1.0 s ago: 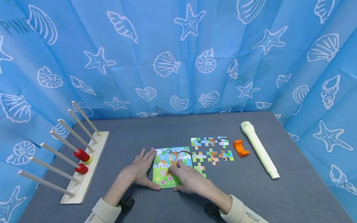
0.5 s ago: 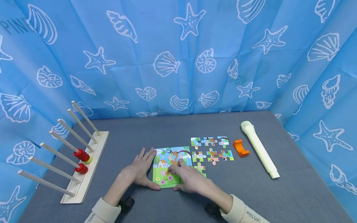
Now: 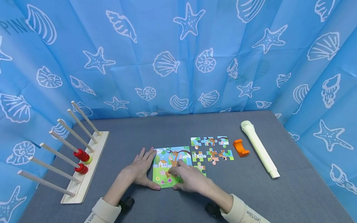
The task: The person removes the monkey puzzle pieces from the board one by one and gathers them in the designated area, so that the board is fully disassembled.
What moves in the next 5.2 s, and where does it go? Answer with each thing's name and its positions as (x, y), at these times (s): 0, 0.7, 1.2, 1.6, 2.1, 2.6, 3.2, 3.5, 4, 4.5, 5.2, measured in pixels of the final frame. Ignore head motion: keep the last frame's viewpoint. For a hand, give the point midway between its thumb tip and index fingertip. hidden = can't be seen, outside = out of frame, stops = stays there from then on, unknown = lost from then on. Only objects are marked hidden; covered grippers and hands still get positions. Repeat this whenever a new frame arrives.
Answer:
green jigsaw piece with monkey's face part and flower: (172, 179) (173, 178) (175, 177) (184, 176) (206, 172) (217, 173) stops
right hand: (173, 183) (173, 184) (176, 182) (187, 177) (206, 175) (218, 176) (217, 175) (217, 174) (217, 173) (215, 174) (202, 173)

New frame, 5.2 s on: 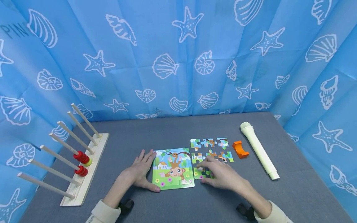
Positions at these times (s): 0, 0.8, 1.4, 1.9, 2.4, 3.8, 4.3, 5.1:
green corner jigsaw piece: (187, 180) (187, 179) (188, 179) (187, 178) (186, 179) (215, 173) (231, 173) (232, 173)
right hand: (202, 175) (186, 180) (185, 181) (184, 182) (184, 182) (215, 176) (230, 177) (230, 175)

